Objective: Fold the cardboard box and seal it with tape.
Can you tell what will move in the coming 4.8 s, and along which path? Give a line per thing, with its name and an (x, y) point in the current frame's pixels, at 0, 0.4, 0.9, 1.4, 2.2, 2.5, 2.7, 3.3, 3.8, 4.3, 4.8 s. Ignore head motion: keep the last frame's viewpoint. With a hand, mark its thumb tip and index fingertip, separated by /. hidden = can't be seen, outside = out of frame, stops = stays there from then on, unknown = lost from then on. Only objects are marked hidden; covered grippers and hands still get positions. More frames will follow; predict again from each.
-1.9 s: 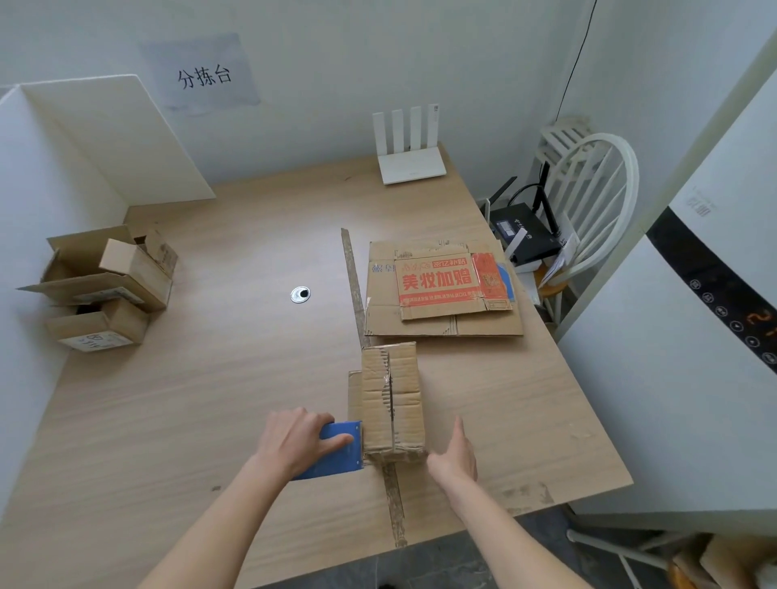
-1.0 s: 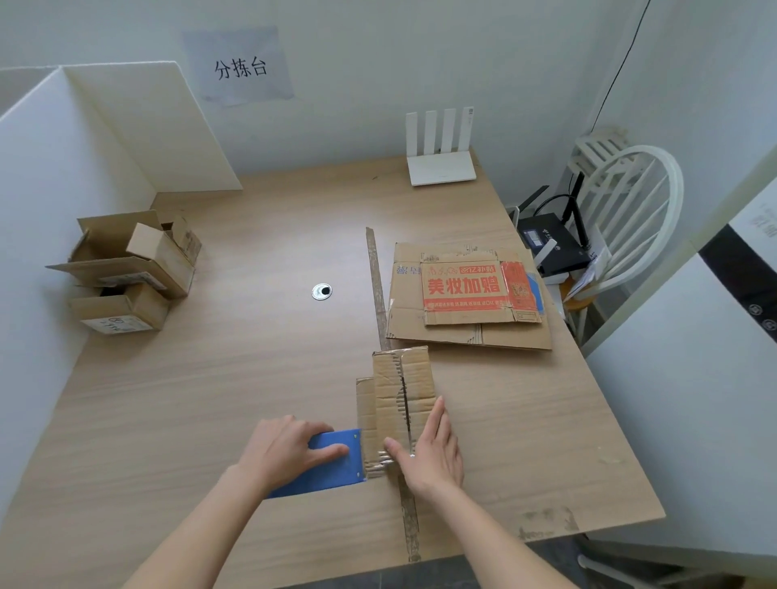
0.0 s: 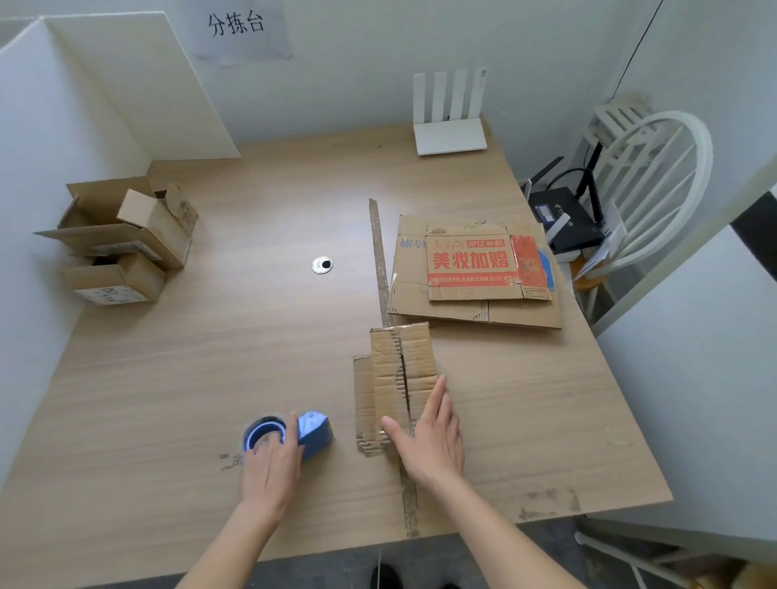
plain brown cardboard box with shipping label: (402, 389) (403, 388) (405, 385) (408, 385) (405, 384) (405, 383) (404, 383) (406, 411) (441, 421) (417, 390) (422, 388)
left hand: (297, 473)/(286, 429) (350, 421)/(331, 399) (379, 400)/(372, 389) (401, 434)/(398, 387) (407, 433)/(398, 392) (403, 427)/(395, 387) (408, 431)/(392, 392) (411, 450)/(385, 410) (443, 472)/(415, 402) (442, 448)/(425, 396) (412, 437)/(393, 393)
right hand: (385, 415)/(449, 375) (383, 417)/(446, 376) (413, 414)/(443, 372) (420, 428)/(413, 384) (422, 436)/(413, 392) (420, 431)/(410, 390) (429, 430)/(411, 394) (430, 462)/(437, 405) (475, 383)/(418, 373) (431, 394)/(423, 354) (434, 390)/(429, 357)

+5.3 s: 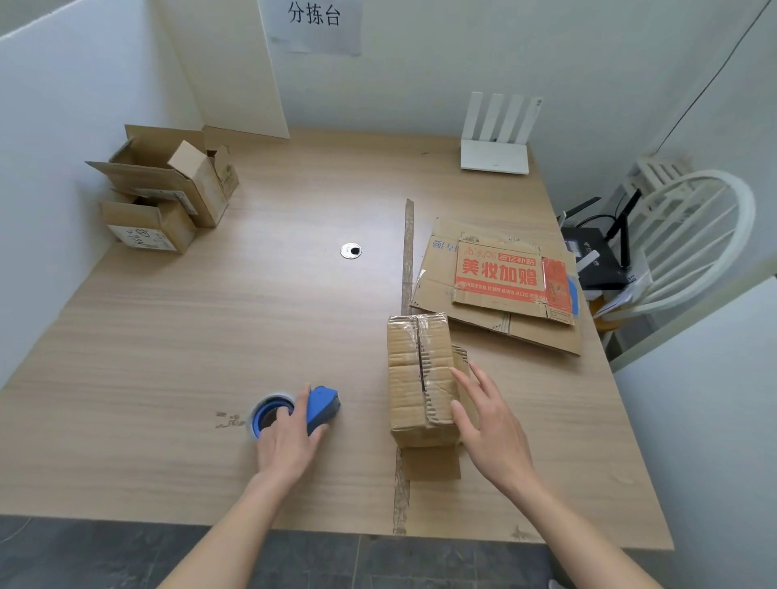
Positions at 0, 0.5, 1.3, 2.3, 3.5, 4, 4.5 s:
plain brown cardboard box with shipping label: (424, 385) (425, 388) (434, 385) (434, 385) (449, 376) stops
blue tape dispenser: (295, 413) (319, 401) (310, 442) (362, 435) (336, 411) stops
left hand: (321, 419)/(302, 384) (343, 398)/(335, 371) (364, 425)/(354, 399) (400, 417)/(362, 423) (340, 443)/(340, 399) (442, 407)/(412, 375) (460, 420)/(459, 376)
right hand: (453, 400)/(454, 365) (377, 381)/(388, 339) (478, 408)/(481, 414) (481, 418)/(475, 416) (434, 397)/(484, 368) (468, 390)/(486, 360) (471, 409)/(459, 367)

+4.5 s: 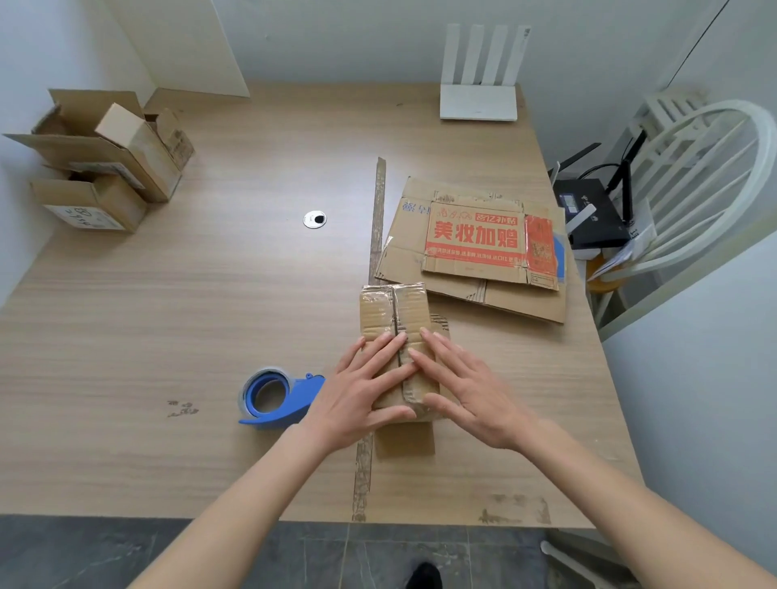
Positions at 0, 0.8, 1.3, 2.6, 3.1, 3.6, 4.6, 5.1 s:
plain brown cardboard box with shipping label: (399, 357) (402, 357) (396, 356) (176, 134) (76, 218) (119, 258) (72, 224) (88, 229)
left hand: (413, 405)/(414, 356) (399, 411)/(399, 350) (394, 377)/(368, 328) outside outside outside outside outside
right hand: (424, 394)/(412, 347) (419, 406)/(414, 351) (419, 379)/(440, 328) outside outside (52, 244)/(60, 190) (24, 170)/(49, 116) outside

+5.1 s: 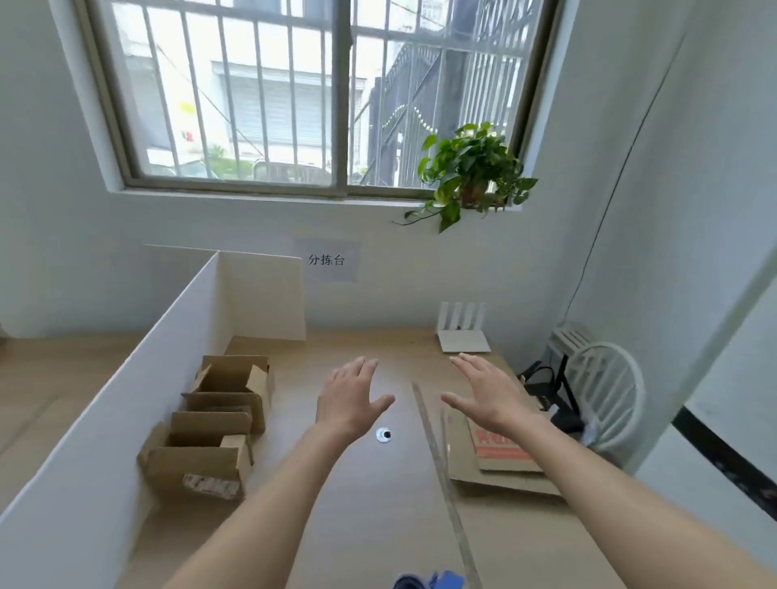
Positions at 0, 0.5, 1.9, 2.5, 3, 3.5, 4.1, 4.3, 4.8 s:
cardboard box with red print: (506, 443) (506, 443) (513, 450) (539, 523) (548, 572) (551, 577) (544, 538) (540, 527) (539, 529)
left hand: (399, 387)/(380, 349) (534, 388)/(513, 356) (527, 429)/(485, 403) (541, 521)/(515, 476) (560, 569)/(535, 553) (551, 564)/(533, 538) (540, 524)/(535, 526) (543, 545)/(534, 514) (556, 546)/(507, 504)
right hand: (449, 389)/(461, 350) (586, 392)/(593, 369) (547, 435)/(558, 408) (598, 511)/(599, 472) (616, 561)/(605, 546) (610, 556)/(603, 529) (609, 515)/(605, 521) (601, 517)/(607, 512) (614, 552)/(606, 503)

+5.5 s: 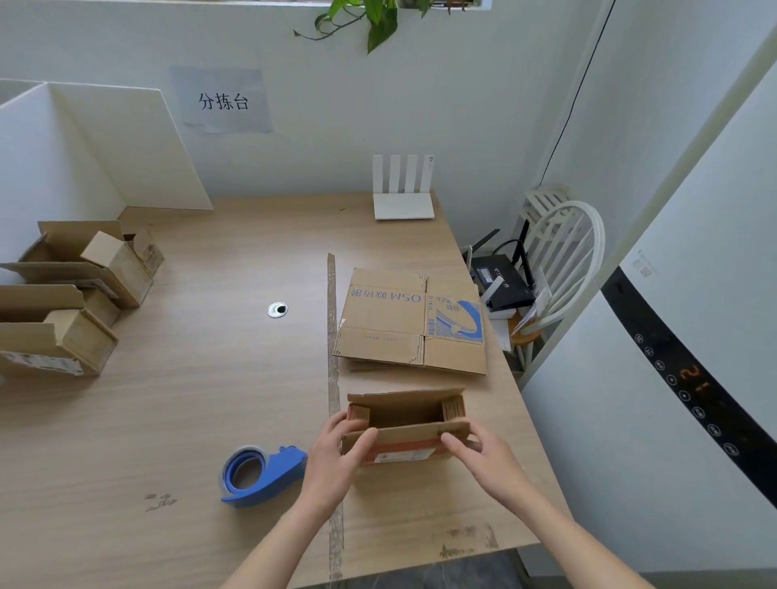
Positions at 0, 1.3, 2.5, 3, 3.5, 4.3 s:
blue tape dispenser: (262, 475) (262, 475) (311, 426) (390, 413) (392, 410) (412, 417)
cardboard box with red print: (407, 426) (395, 412) (394, 422) (443, 407) (449, 400) (449, 400)
left hand: (377, 432)/(370, 421) (376, 442)/(359, 400) (336, 403)/(332, 398) (422, 392)/(399, 393) (424, 388)/(402, 387) (447, 402)/(412, 396)
right hand: (445, 436)/(443, 430) (424, 422)/(434, 385) (417, 424)/(432, 389) (439, 414)/(420, 394) (419, 410)/(415, 408) (466, 424)/(461, 425)

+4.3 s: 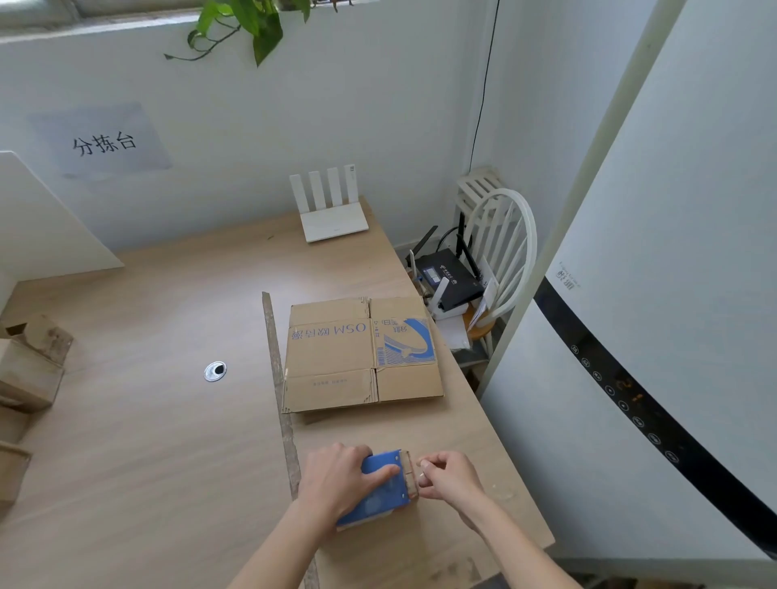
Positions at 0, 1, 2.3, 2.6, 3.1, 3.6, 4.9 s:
blue tape dispenser: (364, 488) (365, 489) (249, 534) (222, 538) (221, 537) (226, 531) (201, 543)
cardboard box with red print: (386, 499) (386, 499) (329, 513) (312, 513) (306, 511) (301, 509) (281, 556)
left hand: (396, 468)/(363, 459) (395, 462)/(366, 454) (281, 505)/(251, 507) (251, 509)/(228, 511) (253, 512)/(244, 508) (264, 504)/(232, 510) (304, 507)/(290, 465)
right hand: (426, 468)/(422, 469) (414, 458)/(418, 458) (398, 466)/(403, 458) (395, 468)/(401, 459) (396, 472)/(402, 462) (396, 474)/(402, 464) (386, 514)/(370, 484)

